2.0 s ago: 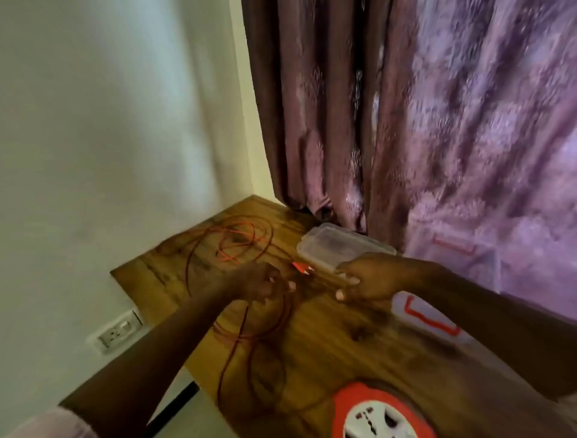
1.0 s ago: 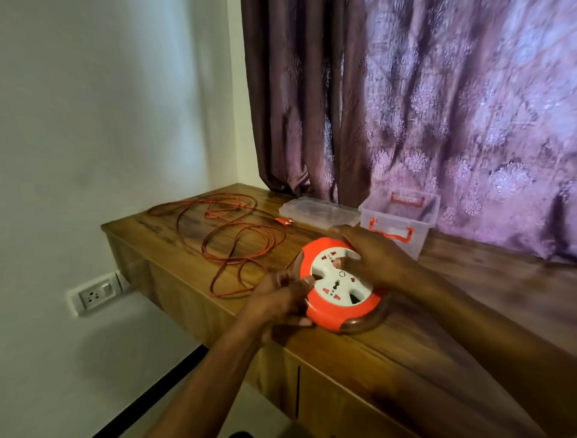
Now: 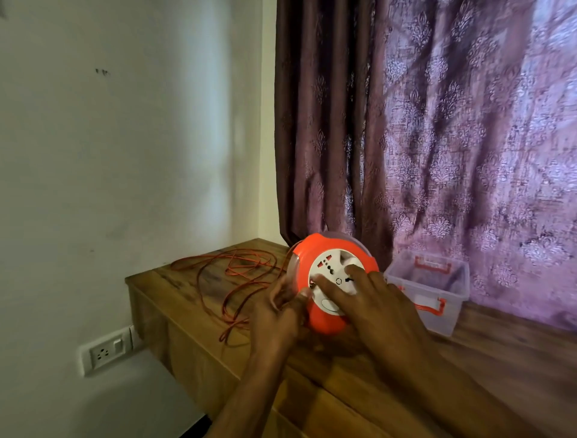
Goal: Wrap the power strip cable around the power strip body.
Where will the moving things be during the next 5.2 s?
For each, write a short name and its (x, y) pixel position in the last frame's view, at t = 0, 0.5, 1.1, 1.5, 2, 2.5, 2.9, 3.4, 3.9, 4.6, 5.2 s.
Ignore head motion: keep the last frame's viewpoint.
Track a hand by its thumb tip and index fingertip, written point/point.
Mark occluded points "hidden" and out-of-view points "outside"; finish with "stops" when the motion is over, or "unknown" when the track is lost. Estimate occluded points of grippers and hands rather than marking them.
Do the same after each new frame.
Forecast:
orange and white power strip reel with cord: (335, 282) (346, 279) (352, 282) (355, 279) (363, 283) (355, 289) (369, 291) (359, 289) (362, 283) (372, 280) (368, 281)
left hand: (310, 286)/(295, 268) (323, 286)/(311, 265) (328, 289)/(315, 267) (327, 283)/(316, 258) (331, 291)/(322, 265) (324, 287)/(314, 261) (336, 298)/(331, 275) (333, 285)/(323, 264) (336, 282)/(330, 271) (342, 282)/(337, 260) (336, 277)/(329, 256)
right hand: (333, 310)/(318, 266) (339, 277)/(356, 251) (336, 296)/(350, 252) (375, 334)/(346, 288) (351, 304)/(353, 261) (382, 304)/(344, 285) (360, 301)/(365, 268) (373, 338)/(350, 289) (366, 313)/(352, 270) (365, 285)/(373, 247) (380, 308)/(355, 282)

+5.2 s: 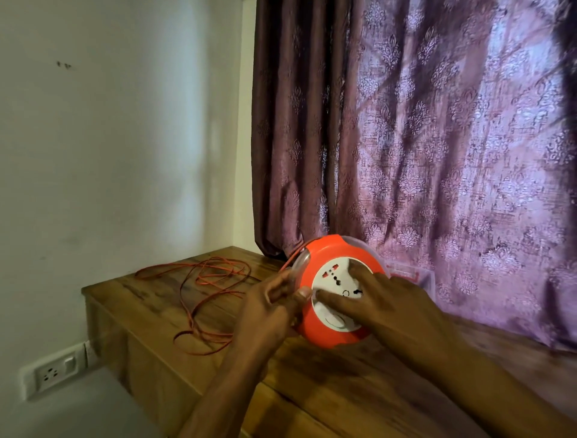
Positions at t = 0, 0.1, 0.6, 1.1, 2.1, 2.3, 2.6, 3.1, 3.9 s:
orange and white power strip reel with cord: (339, 291) (341, 288) (340, 284) (354, 286) (333, 284) (333, 288) (338, 286) (334, 288) (336, 290)
left hand: (307, 287)/(301, 266) (309, 288)/(303, 266) (309, 281)/(305, 258) (323, 287)/(323, 266) (304, 282)/(298, 262) (302, 285)/(296, 261) (307, 287)/(304, 267) (304, 285)/(296, 259) (302, 287)/(297, 261)
right hand: (350, 318)/(327, 291) (334, 308)/(329, 266) (363, 312)/(332, 290) (344, 287)/(360, 254) (358, 312)/(329, 280) (356, 310)/(324, 291) (335, 305)/(330, 265) (357, 309)/(321, 289) (347, 315)/(323, 282)

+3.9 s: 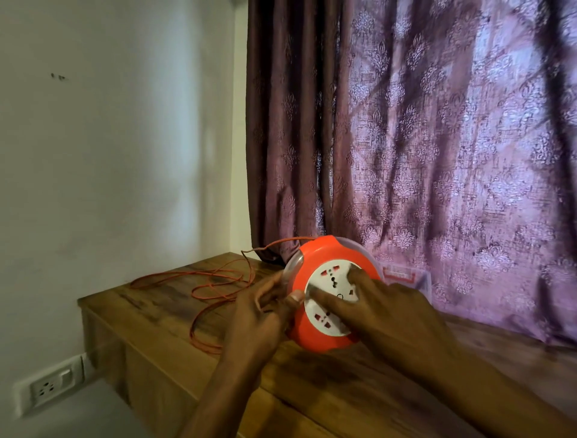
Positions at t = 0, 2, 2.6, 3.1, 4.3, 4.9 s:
right hand: (345, 318)/(320, 285) (250, 314)/(235, 271) (350, 314)/(314, 306) (340, 310)/(329, 275) (355, 309)/(321, 289) (367, 305)/(321, 297)

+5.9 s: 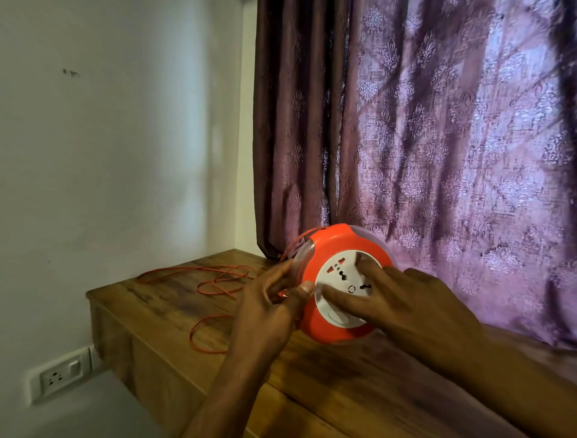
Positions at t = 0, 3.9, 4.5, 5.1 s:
orange and white power strip reel with cord: (343, 284) (332, 283) (331, 291) (348, 286)
left hand: (309, 281)/(303, 252) (300, 284)/(287, 255) (305, 291)/(297, 269) (320, 280)/(317, 265)
right hand: (368, 303)/(332, 284) (349, 265)/(312, 241) (336, 327)/(322, 290) (350, 334)/(331, 295)

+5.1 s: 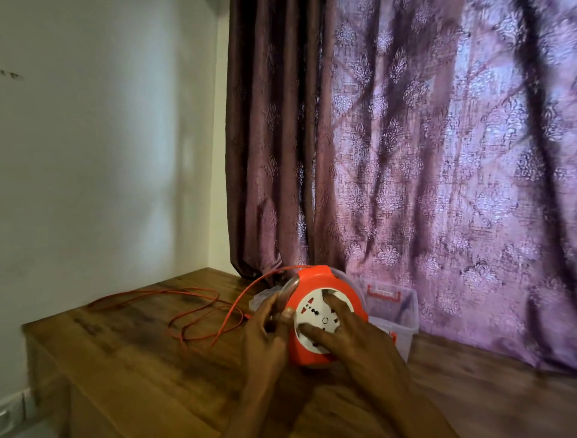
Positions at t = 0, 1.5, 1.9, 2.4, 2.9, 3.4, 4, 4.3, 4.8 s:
orange and white power strip reel with cord: (322, 314) (346, 280) (352, 282) (344, 278) (345, 280) (348, 278) (338, 276) stops
left hand: (291, 308)/(287, 291) (315, 257)/(315, 273) (322, 259)/(318, 280) (314, 258)/(314, 274) (316, 261)/(314, 279) (323, 261)/(318, 281) (307, 262)/(305, 280) (311, 261)/(310, 274) (314, 261)/(313, 279)
right hand: (325, 371)/(303, 325) (342, 308)/(323, 274) (338, 281)/(358, 258) (341, 315)/(322, 275) (345, 280)/(349, 256) (338, 280)/(355, 251) (337, 282)/(351, 267) (345, 293)/(329, 256) (325, 275)/(350, 256)

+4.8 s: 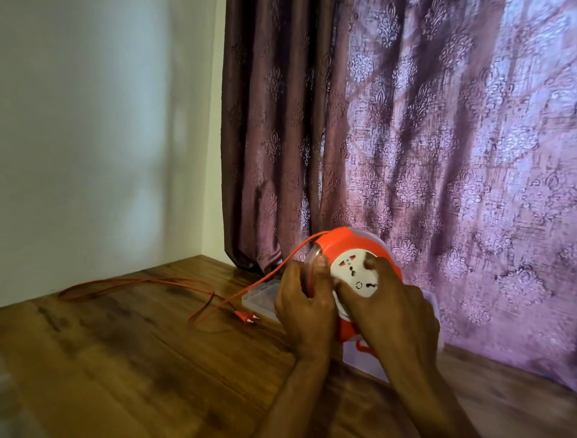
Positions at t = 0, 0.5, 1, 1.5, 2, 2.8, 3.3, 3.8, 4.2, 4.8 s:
orange and white power strip reel with cord: (352, 281) (350, 281) (349, 278) (344, 271) (347, 281) (342, 278) (344, 281) (354, 287) (346, 281) (347, 281)
left hand: (320, 258)/(317, 279) (315, 258)/(317, 272) (311, 258)/(312, 271) (300, 252)/(306, 263) (316, 260)/(314, 279) (304, 255)/(305, 277) (308, 256)/(306, 279) (320, 260)/(320, 279) (309, 258)/(308, 273) (309, 257)/(309, 280)
right hand: (333, 276)/(366, 253) (359, 290)/(345, 249) (331, 289)/(347, 244) (329, 279)/(348, 235) (347, 280)/(353, 249) (349, 307)/(311, 278) (340, 296)/(326, 258) (346, 276)/(359, 259) (364, 323)/(323, 276) (329, 292)/(343, 247)

